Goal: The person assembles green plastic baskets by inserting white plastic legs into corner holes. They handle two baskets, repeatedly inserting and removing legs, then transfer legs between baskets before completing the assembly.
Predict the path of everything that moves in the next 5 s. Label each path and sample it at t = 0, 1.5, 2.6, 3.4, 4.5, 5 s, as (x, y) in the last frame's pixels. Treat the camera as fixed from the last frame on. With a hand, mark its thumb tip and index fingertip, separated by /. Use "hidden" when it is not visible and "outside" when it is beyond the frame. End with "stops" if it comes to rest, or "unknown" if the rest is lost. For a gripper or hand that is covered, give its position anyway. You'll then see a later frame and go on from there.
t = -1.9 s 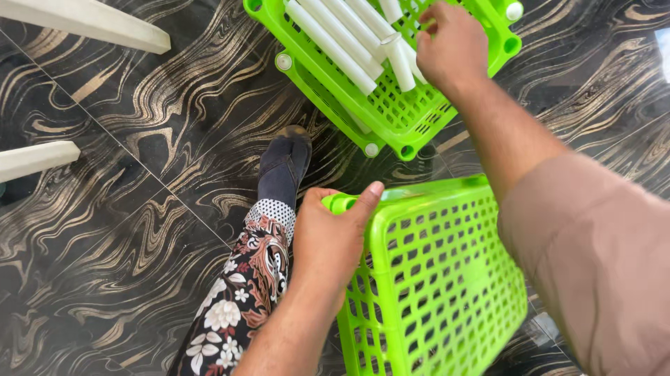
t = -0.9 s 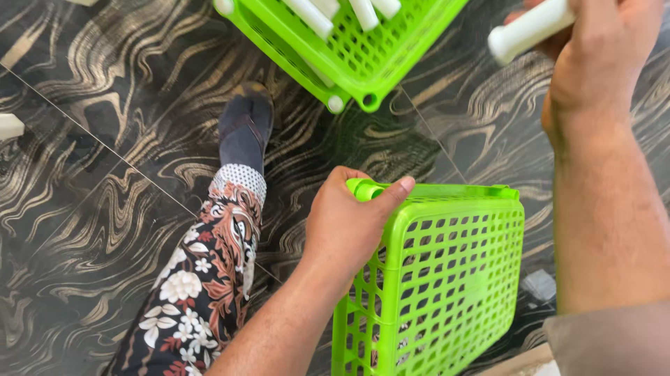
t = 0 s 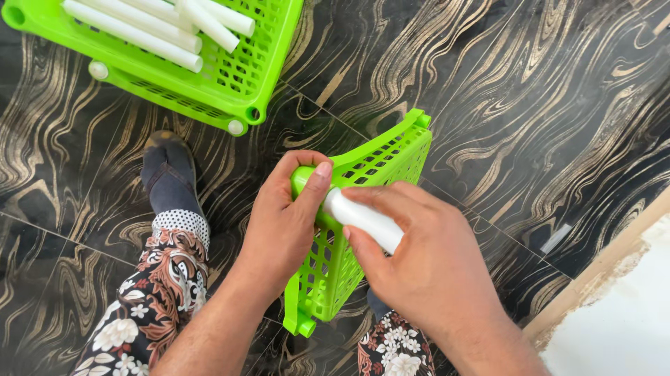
green perforated plastic basket: (351, 214) (361, 187) (375, 180) (412, 102) (347, 187) (242, 214)
short white plastic leg: (364, 219) (360, 219) (345, 227) (419, 254) hidden hidden
left hand: (325, 168)/(331, 171) (322, 169)/(329, 161) (313, 167)/(337, 169) (381, 275)/(388, 211) (351, 189)/(337, 173) (213, 142)/(214, 154)
right hand: (355, 232)/(351, 192) (345, 245)/(362, 183) (368, 215)/(344, 226) (415, 165)/(418, 139) (376, 281)/(411, 248) (225, 13)/outside

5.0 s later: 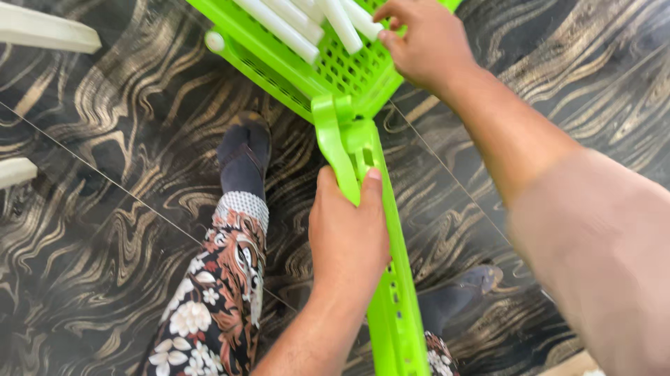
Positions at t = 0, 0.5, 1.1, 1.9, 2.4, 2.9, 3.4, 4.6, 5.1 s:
green perforated plastic basket: (377, 240) (362, 198) (454, 252) (555, 211) (514, 202) (563, 201) (541, 198) (462, 216) (409, 236)
short white plastic leg: hidden hidden outside (456, 318) (456, 328) (457, 315) (449, 316) (522, 233) (435, 250)
short white plastic leg: (341, 25) (339, 5) (508, 148) (559, 271) (527, 281) (526, 303) (520, 295) (429, 352) (381, 354)
left hand: (373, 165)/(358, 172) (363, 165)/(347, 169) (480, 237)/(472, 223) (493, 190)/(489, 184) (487, 207)/(481, 192) (501, 219)/(499, 199) (482, 216)/(489, 200) (457, 194)/(439, 198) (403, 154)/(399, 192)
right hand: (379, 34)/(378, 16) (338, 27)/(332, 4) (550, 145)/(519, 134) (552, 291)/(566, 256) (505, 308)/(530, 254) (526, 294)/(507, 273) (502, 292)/(514, 262) (441, 375)/(439, 346) (480, 61)/(495, 61)

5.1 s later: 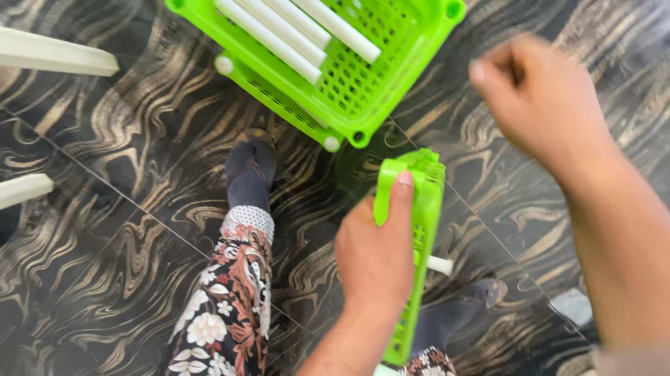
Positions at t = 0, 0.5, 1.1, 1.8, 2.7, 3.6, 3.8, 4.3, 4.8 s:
green perforated plastic basket: (414, 251) (404, 181) (417, 237) (450, 265) (448, 270) (470, 242) (470, 248) (513, 216) (532, 178)
short white plastic leg: (440, 265) (442, 265) (445, 264) (473, 280) (469, 286) (496, 262) hidden hidden hidden
short white plastic leg: (387, 371) hidden hidden (387, 359) hidden (429, 368) (433, 364) (442, 353) hidden
short white plastic leg: hidden outside (536, 12) (526, 271) (512, 258) (532, 253) (531, 276) (560, 287) (541, 335)
left hand: (406, 171)/(403, 206) (393, 146)/(397, 177) (408, 179)/(413, 232) (467, 224)/(433, 220) (465, 214)/(435, 232) (468, 197)/(450, 224) (486, 218)/(460, 229) (517, 223)/(499, 226) (537, 343)/(509, 273)
right hand: (481, 78)/(496, 77) outside (521, 20)/(545, 0) (506, 282)/(514, 240) (509, 276)/(520, 244) (521, 247)/(518, 216) (514, 262)/(529, 225) (619, 260)/(543, 289) (562, 175)/(567, 166)

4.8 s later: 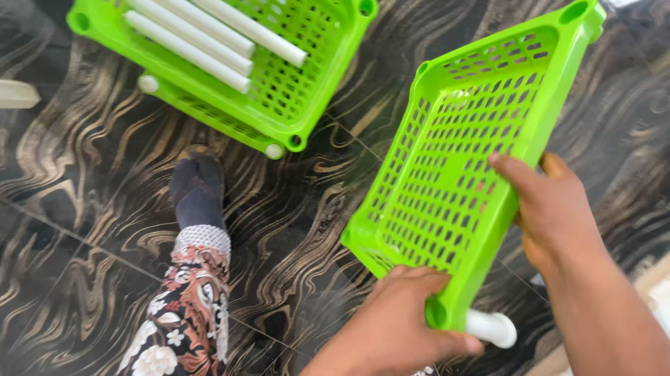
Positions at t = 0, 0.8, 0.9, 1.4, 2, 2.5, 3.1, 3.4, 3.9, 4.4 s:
green perforated plastic basket: (466, 167) (343, 198) (357, 195) (358, 201) (366, 237) (384, 215) (376, 246) (377, 251) (377, 250) (378, 219)
short white plastic leg: hidden (353, 124) (370, 141) (376, 156) (394, 126) (419, 110) (420, 146) (427, 156) (425, 154) (424, 120)
short white plastic leg: hidden hidden hidden hidden hidden hidden (395, 288) (390, 301) (401, 304) (404, 247)
short white plastic leg: (490, 328) hidden hidden hidden (362, 374) (394, 340) hidden hidden hidden (381, 348)
short white plastic leg: hidden outside outside outside (435, 227) (532, 225) (454, 233) (446, 243) (447, 230) (427, 221)
left hand: (482, 339)/(454, 267) (316, 186)/(348, 203) (332, 199)/(362, 200) (331, 195)/(364, 205) (382, 190)/(375, 249) (412, 207)/(387, 225) (400, 206)/(383, 214) (403, 205)/(390, 212) (397, 203)/(390, 209) (378, 199)/(383, 215)
right hand: (496, 159)/(504, 147) outside outside outside (446, 250)/(425, 194) (500, 226)/(528, 194) (460, 241)/(449, 210) (438, 266)/(434, 226) (429, 250)/(431, 210) (427, 253)/(427, 218)

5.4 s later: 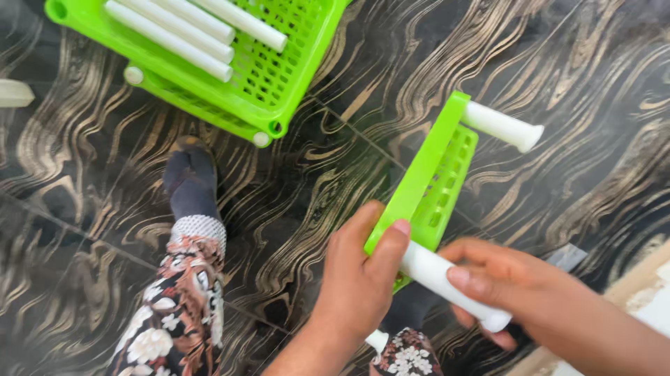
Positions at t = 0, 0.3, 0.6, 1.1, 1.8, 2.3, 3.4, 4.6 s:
green perforated plastic basket: (427, 188) (424, 199) (504, 183) (424, 182) (421, 145) (448, 170) (368, 247) (497, 168)
short white plastic leg: (502, 126) (499, 141) outside (447, 264) (415, 268) (449, 317) (328, 372) hidden
short white plastic leg: hidden hidden hidden (505, 102) (505, 33) (574, 81) (389, 252) (470, 321)
short white plastic leg: (377, 339) (361, 342) (380, 299) (410, 235) (452, 144) hidden (452, 165) (636, 86)
short white plastic leg: (453, 285) (440, 289) (494, 345) (370, 343) (382, 297) hidden hidden hidden
left hand: (394, 226)/(382, 240) (404, 229)/(394, 246) (451, 327)/(438, 274) (376, 217)/(380, 201) (372, 215)/(380, 229) (422, 264)/(412, 249) (347, 206)/(355, 221) (428, 281)/(440, 256)
right hand: (452, 287)/(446, 264) (449, 292)/(450, 265) (564, 166)/(538, 178) (427, 273)/(439, 221) (459, 251)/(425, 268) (608, 109)/(604, 107) (390, 253)/(388, 254) (619, 102)/(614, 106)

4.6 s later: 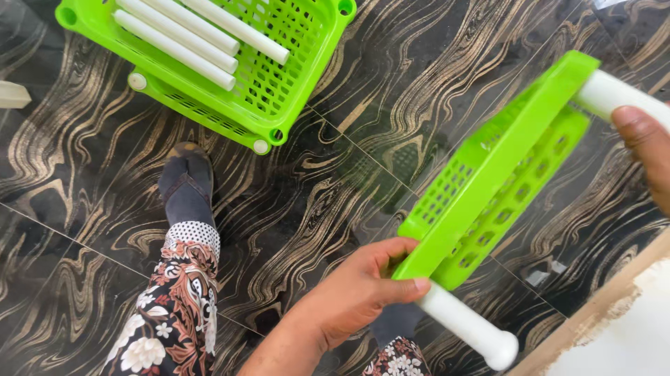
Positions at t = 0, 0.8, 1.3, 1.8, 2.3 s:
green perforated plastic basket: (492, 178) (424, 137) (442, 131) (445, 133) (452, 132)
short white plastic leg: (468, 326) (464, 289) hidden hidden hidden
short white plastic leg: (623, 101) (527, 17) hidden hidden hidden
left hand: (426, 286)/(438, 263) (441, 266)/(420, 232) (434, 286)/(427, 219) (406, 258)/(400, 208) (380, 202)/(335, 148)
right hand: (607, 116)/(603, 120) (477, 231)/(475, 213) (469, 196)/(488, 185) (411, 190)/(436, 169) (375, 185)/(392, 180)

